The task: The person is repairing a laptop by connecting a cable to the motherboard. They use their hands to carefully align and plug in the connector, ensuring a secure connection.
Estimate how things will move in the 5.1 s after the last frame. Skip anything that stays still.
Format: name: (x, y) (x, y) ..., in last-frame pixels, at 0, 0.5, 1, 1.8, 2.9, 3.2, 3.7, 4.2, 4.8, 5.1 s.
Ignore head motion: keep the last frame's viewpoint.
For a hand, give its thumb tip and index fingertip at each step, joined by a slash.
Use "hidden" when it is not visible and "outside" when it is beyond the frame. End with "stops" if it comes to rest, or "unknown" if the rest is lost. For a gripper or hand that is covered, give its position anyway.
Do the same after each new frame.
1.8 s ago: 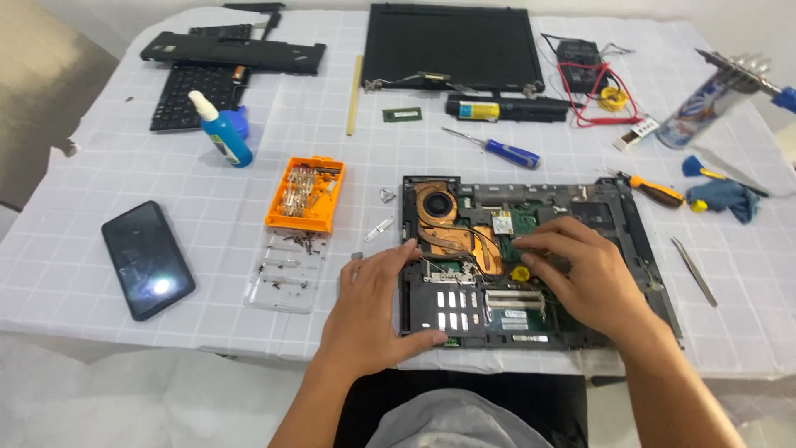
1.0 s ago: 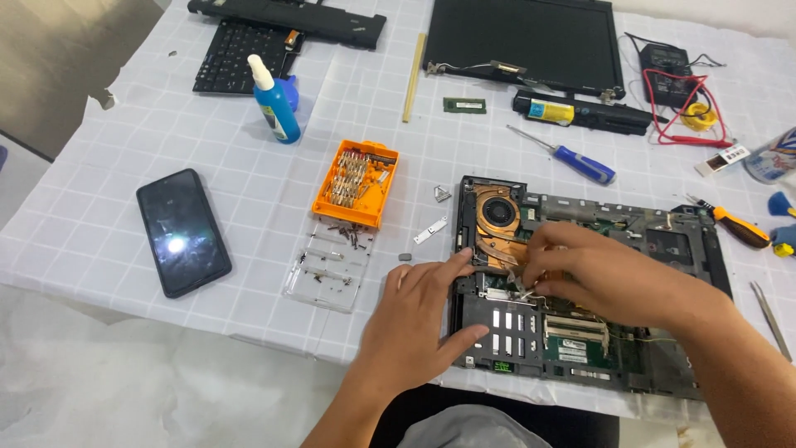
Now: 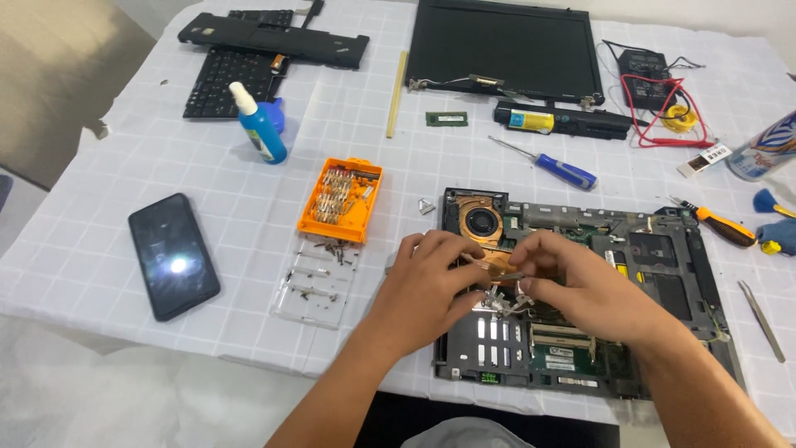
thin dark laptop cable with connector: (504, 276) (511, 262) (504, 265) (528, 250) (525, 235) (526, 237) (527, 242) stops
left hand: (480, 295)/(483, 284) (509, 307)/(499, 280) (454, 278)/(468, 243) (503, 263)/(522, 241) (495, 213)/(508, 188) (491, 233)/(514, 192) (499, 238)/(520, 209) (496, 227)/(517, 201) (489, 244)/(520, 212) (502, 231)/(518, 195)
right hand: (523, 280)/(511, 272) (531, 267)/(517, 261) (549, 267)/(527, 252) (566, 273)/(557, 242) (558, 287)/(545, 271) (570, 286)/(566, 273) (560, 262)/(553, 234) (560, 265)/(550, 235) (556, 258)/(548, 238) (564, 245)/(549, 216)

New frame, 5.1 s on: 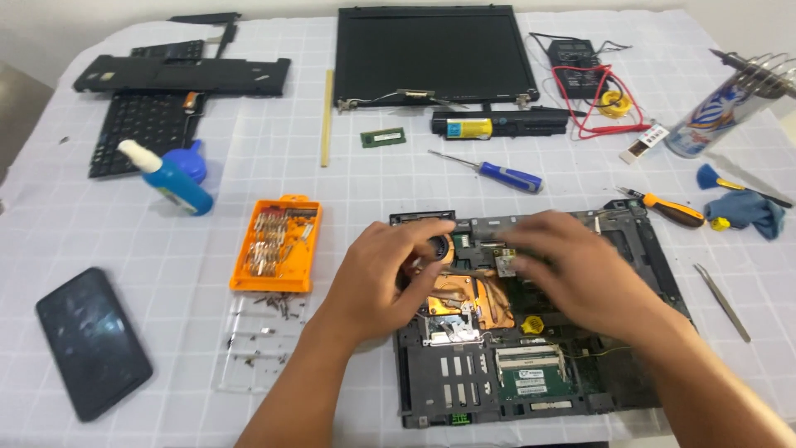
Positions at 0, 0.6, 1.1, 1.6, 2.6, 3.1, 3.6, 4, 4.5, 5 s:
thin dark laptop cable with connector: (475, 275) (472, 269) (464, 288) (465, 274) (463, 278) (447, 264) (447, 263) (447, 262) (444, 265) (422, 296)
left hand: (443, 267)/(451, 227) (427, 253)/(433, 213) (375, 239)/(371, 249) (442, 286)/(437, 265) (446, 283)/(444, 273) (436, 273)/(430, 265) (434, 264)/(436, 268) (434, 261)/(436, 274) (435, 263)/(437, 276) (383, 278)/(385, 275)
right hand: (513, 264)/(495, 233) (512, 268)/(500, 262) (493, 282)/(470, 283) (506, 275)/(485, 276) (488, 285)/(472, 281) (460, 265)/(453, 254) (463, 266)/(454, 256) (460, 275)/(454, 262) (454, 275)/(450, 261) (437, 310)/(428, 295)

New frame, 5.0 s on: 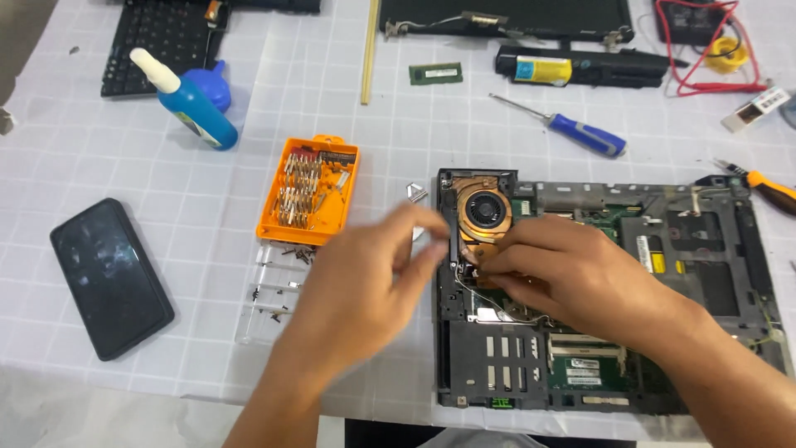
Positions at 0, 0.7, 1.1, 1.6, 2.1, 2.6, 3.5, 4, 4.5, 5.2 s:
thin dark laptop cable with connector: (479, 270) (465, 276) (466, 277) (467, 278) (473, 281) (531, 280) (566, 267) (560, 272) (563, 275) (516, 286)
left hand: (444, 248)/(445, 244) (409, 273)/(426, 283) (413, 274)/(428, 286) (407, 267)/(437, 282) (415, 279)/(444, 284) (479, 277)/(488, 265) (524, 277)/(570, 288) (507, 276)/(554, 283) (524, 282)/(562, 252) (478, 297)/(490, 280)
right hand: (495, 287)/(487, 270) (477, 283)/(476, 277) (476, 276)/(498, 287) (474, 286)/(482, 283) (484, 296)/(478, 277) (573, 322)/(568, 289) (609, 307)/(590, 273) (593, 295)/(578, 284) (624, 296)/(586, 280) (549, 298)/(540, 272)

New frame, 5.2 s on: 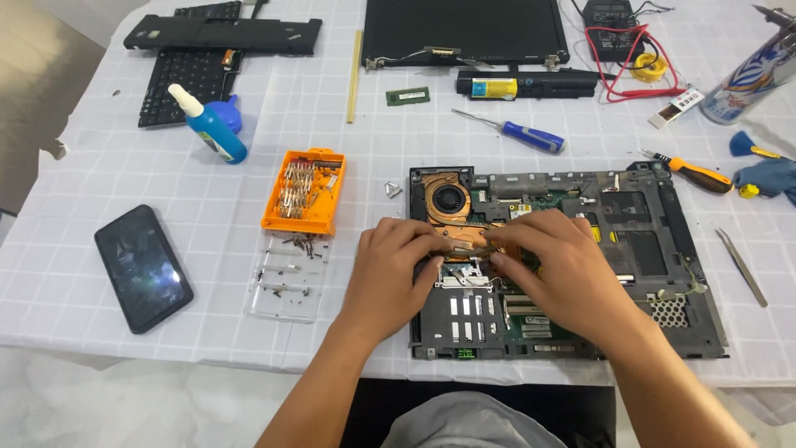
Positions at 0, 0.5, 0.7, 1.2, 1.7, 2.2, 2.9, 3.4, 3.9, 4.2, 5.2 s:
thin dark laptop cable with connector: (470, 250) (456, 248) (452, 247) (454, 253) (477, 247) (481, 252) (491, 254) (491, 250) (491, 248) (482, 254) (473, 256)
left hand: (439, 260)/(448, 246) (431, 252)/(442, 240) (427, 256)/(443, 238) (426, 258)/(444, 232) (444, 256)/(448, 252) (453, 261)/(445, 250) (472, 282)/(469, 256) (474, 286)/(478, 246) (476, 282)/(473, 242) (452, 270)/(444, 250) (425, 278)/(426, 253)
right hand: (497, 258)/(490, 240) (488, 257)/(471, 243) (490, 263)/(462, 257) (488, 262)/(474, 265) (513, 253)/(517, 240) (503, 260)/(503, 251) (511, 258)/(513, 247) (504, 261)/(508, 251) (503, 259)/(506, 250) (496, 260)/(504, 248) (486, 289)/(509, 284)

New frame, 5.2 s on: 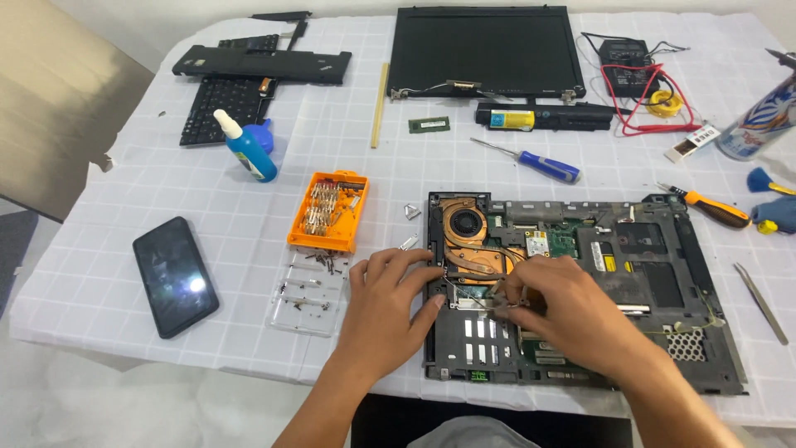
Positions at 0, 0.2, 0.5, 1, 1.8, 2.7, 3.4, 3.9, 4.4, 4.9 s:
thin dark laptop cable with connector: (488, 279) (492, 277) (512, 281) (521, 287) (537, 267) (535, 272) (533, 273) (534, 271) (532, 267) (522, 270)
left hand: (440, 298)/(441, 273) (467, 304)/(475, 277) (496, 305)/(491, 303) (497, 320)/(489, 315) (507, 284)/(514, 285) (514, 277)/(514, 283) (525, 283)/(514, 278) (525, 284)/(514, 277) (506, 272)/(513, 269) (497, 278)/(512, 286)
right hand: (500, 312)/(523, 308) (513, 298)/(534, 295) (536, 296)/(555, 287) (536, 314)/(569, 310) (592, 285)/(581, 263) (553, 293)/(554, 287) (543, 298)/(544, 287) (546, 289)/(544, 286) (561, 275)/(541, 277) (540, 277)/(536, 279)

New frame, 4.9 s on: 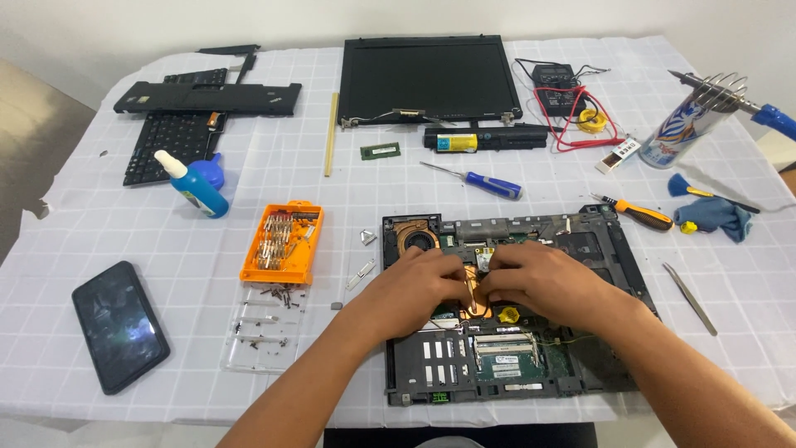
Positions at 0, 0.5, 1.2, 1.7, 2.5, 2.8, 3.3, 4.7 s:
left hand: (452, 299)/(467, 305) (449, 290)/(459, 307) (453, 297)/(463, 287) (451, 289)/(460, 286) (450, 296)/(461, 294) (451, 296)/(460, 294) (450, 297)/(456, 296) (460, 309)/(468, 306)
right hand: (493, 294)/(489, 296) (517, 282)/(499, 273) (492, 323)/(486, 317) (476, 321)/(470, 318) (479, 322)/(473, 315) (481, 319)/(472, 315) (478, 320)/(470, 322) (498, 307)/(481, 302)

